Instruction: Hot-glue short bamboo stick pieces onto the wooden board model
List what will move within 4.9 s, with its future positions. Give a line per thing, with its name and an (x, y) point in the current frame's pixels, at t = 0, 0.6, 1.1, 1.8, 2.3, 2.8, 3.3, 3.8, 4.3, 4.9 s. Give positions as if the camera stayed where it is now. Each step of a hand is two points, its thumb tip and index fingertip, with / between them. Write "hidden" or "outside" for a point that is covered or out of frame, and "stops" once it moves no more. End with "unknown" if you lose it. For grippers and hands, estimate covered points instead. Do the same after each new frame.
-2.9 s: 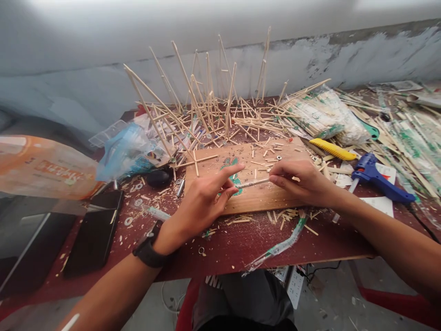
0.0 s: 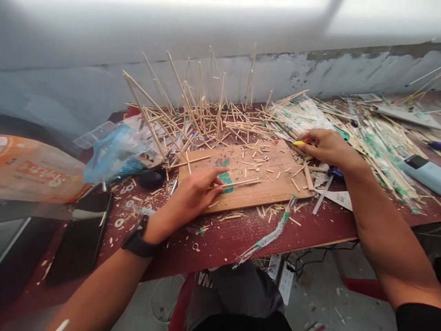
bamboo chopstick: (238, 182) (236, 181) (237, 182) (235, 182) (230, 183) (226, 186) (224, 186) (221, 185) (225, 185) (225, 184)
wooden-handled craft knife: (308, 177) (308, 177) (308, 177) (307, 179) (304, 180) (302, 162) (226, 160) (231, 167) stops
left hand: (220, 185)/(228, 172) (216, 185)/(228, 171) (213, 183)/(227, 171) (217, 185)/(226, 172) (218, 185)/(225, 171) (218, 184)/(225, 170) (214, 185)/(223, 169) (202, 176)/(213, 158) (213, 183)/(221, 163) (218, 185)/(224, 164)
right hand: (298, 147)/(297, 147) (305, 143)/(297, 145) (300, 147)/(301, 151) (306, 181)/(303, 184) (303, 187)/(306, 193) (303, 163)/(312, 156) (243, 156)/(251, 145) (234, 169)/(242, 170) (240, 166)/(242, 167) (243, 164)/(246, 164)

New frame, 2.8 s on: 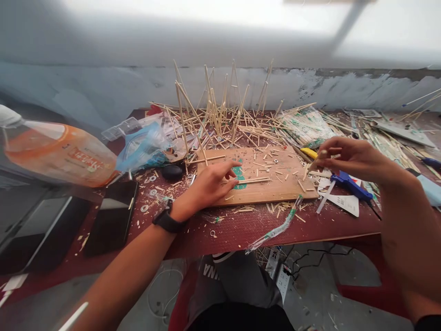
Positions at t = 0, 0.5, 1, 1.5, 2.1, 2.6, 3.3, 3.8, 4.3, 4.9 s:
wooden-handled craft knife: (316, 163) (264, 155) (261, 162) (266, 162) (267, 161) (265, 166) (265, 165) (259, 161) (252, 159) (253, 169)
left hand: (235, 180)/(241, 168) (231, 181)/(240, 167) (222, 172)/(233, 156) (232, 178)/(240, 161) (236, 180)/(242, 162) (231, 184)/(243, 166) (234, 184)/(242, 167) (229, 180)/(239, 167) (234, 172)/(238, 158) (277, 141)/(268, 117)
right hand: (313, 166)/(319, 160) (264, 156)/(271, 147) (254, 166)/(258, 168) (260, 164)/(261, 165) (263, 162)/(264, 163) (259, 168)/(265, 175) (254, 168)/(260, 173) (248, 165)/(258, 169) (241, 166)/(253, 172) (242, 167)/(246, 174)

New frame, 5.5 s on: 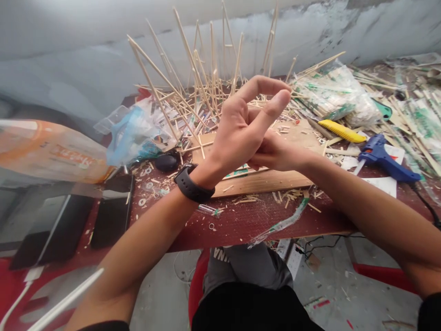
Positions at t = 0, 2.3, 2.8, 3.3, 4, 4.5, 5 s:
bamboo chopstick: (238, 170) (238, 170) (241, 162) (256, 155) (248, 158) (247, 157) (250, 166)
wooden-handled craft knife: hidden hidden (259, 140) (343, 96) (279, 134) stops
right hand: (237, 158)/(243, 165) (216, 140)/(238, 143) (227, 146)/(223, 154) (276, 147)/(262, 136) (254, 160)/(256, 164) (258, 161)/(258, 169) (256, 170)/(263, 178)

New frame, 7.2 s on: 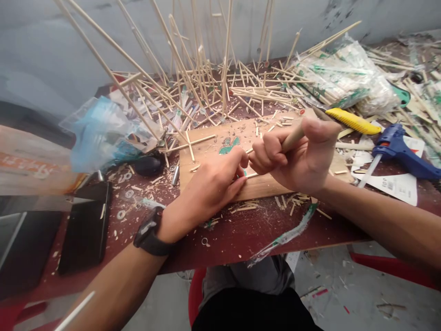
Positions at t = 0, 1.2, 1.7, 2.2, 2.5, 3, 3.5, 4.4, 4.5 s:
bamboo chopstick: (252, 176) (243, 178) (248, 175) (252, 172) (255, 170) (268, 157) (265, 153) (254, 147) (254, 147)
wooden-handled craft knife: (291, 140) (283, 156) (300, 146) (318, 136) (329, 129) (421, 57) (292, 120) hidden hidden
left hand: (241, 173)/(245, 171) (240, 168)/(235, 156) (299, 110)/(306, 91) (290, 135)/(302, 102) (254, 149)/(259, 135) (242, 161)/(237, 170) (236, 157)/(236, 160) (247, 150)/(235, 158) (249, 151)/(237, 160)
right hand: (329, 88)/(287, 162) (277, 132)/(290, 161) (233, 116)/(244, 150) (235, 143)/(253, 166) unknown

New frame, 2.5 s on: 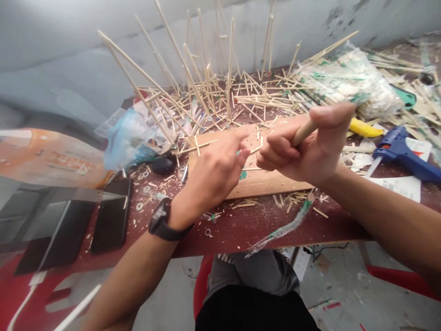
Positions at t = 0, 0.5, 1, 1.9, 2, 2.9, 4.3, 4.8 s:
bamboo chopstick: (252, 169) (265, 158) (263, 155) (252, 149) (252, 149) (258, 172) (260, 171) (247, 175)
short bamboo stick piece: hidden hidden hidden hidden hidden hidden (229, 184) (242, 180)
wooden-handled craft knife: (302, 134) (367, 80) (284, 125) hidden hidden (296, 132) stops
left hand: (250, 151)/(255, 139) (242, 161)/(238, 170) (237, 159)/(237, 161) (246, 152)/(236, 159) (248, 153)/(238, 161) (256, 173)/(241, 182) (233, 166)/(238, 156) (237, 180)/(242, 165)
right hand: (325, 80)/(297, 151) (397, 14)/(343, 113) (279, 126)/(290, 141) (261, 148)/(265, 154) (261, 149)/(265, 156) (261, 167)/(276, 172) (262, 170)/(270, 175) (254, 175)/(258, 178)

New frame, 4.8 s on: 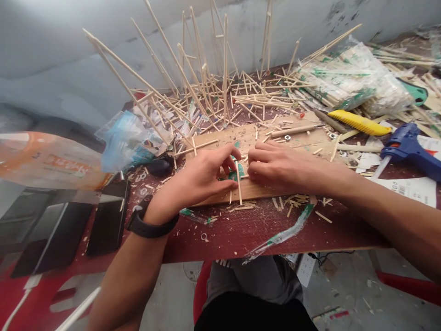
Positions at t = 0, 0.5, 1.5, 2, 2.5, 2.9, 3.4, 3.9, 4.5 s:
bamboo chopstick: (245, 177) (244, 177) (237, 179) (237, 178) (237, 178) (239, 177) (241, 178) (246, 169) (258, 147)
left hand: (234, 182)/(239, 166) (235, 177)/(239, 164) (216, 177)/(221, 176) (223, 174)/(227, 176) (223, 175)/(228, 176) (206, 156)/(205, 150) (225, 177)/(232, 174) (217, 165)/(220, 162) (236, 166)/(235, 165)
right hand: (252, 177)/(257, 180) (250, 176)/(254, 180) (252, 171)/(255, 176) (250, 176)/(256, 181) (251, 177)/(257, 182) (258, 150)/(256, 155) (254, 172)/(258, 174) (259, 166)/(266, 169) (272, 139)/(280, 144)

